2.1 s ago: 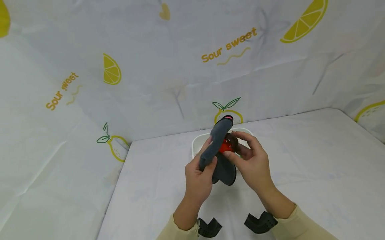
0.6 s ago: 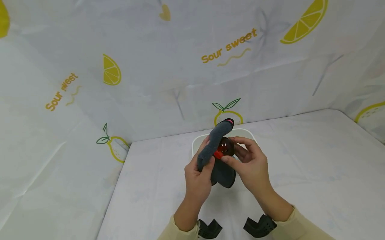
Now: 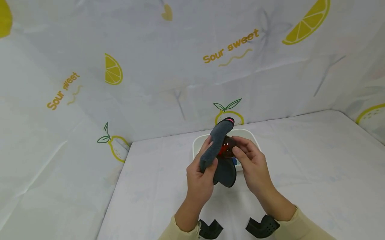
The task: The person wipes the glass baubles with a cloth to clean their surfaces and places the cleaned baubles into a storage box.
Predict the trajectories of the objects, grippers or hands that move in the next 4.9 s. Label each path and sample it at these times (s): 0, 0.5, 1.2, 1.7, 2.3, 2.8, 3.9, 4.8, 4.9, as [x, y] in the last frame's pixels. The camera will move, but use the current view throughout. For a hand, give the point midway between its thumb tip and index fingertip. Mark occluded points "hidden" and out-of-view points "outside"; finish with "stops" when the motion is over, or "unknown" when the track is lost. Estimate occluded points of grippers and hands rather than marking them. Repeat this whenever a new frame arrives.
red glass bauble: [227, 147] [227, 148] [226, 150] [225, 157] [228, 152] [227, 149] [224, 152] stops
right hand: [237, 144] [232, 150] [235, 147] [229, 155] [231, 151] [232, 150] [228, 157] [232, 148] [231, 149]

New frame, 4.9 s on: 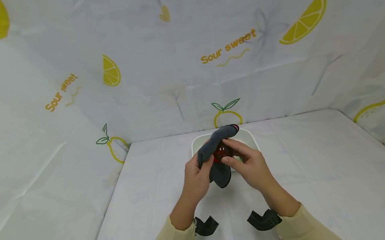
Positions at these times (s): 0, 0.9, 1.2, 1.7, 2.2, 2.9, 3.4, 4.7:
dark gray cloth: [213, 151] [214, 153] [215, 149] [218, 147] [218, 145] [219, 145] [218, 149] [222, 143]
red glass bauble: [223, 152] [224, 150] [225, 152] [228, 147] [228, 150] [231, 143] [230, 145] hidden
right hand: [229, 149] [230, 152] [227, 160] [236, 146] [233, 147] [235, 144] stops

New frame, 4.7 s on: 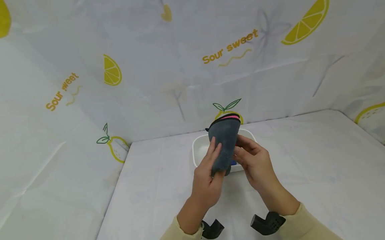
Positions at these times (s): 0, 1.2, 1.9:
dark gray cloth: [224, 143] [216, 153] [166, 151]
red glass bauble: hidden [230, 143] [214, 151]
left hand: [225, 154] [212, 151] [165, 145]
right hand: [238, 143] [236, 144] [217, 150]

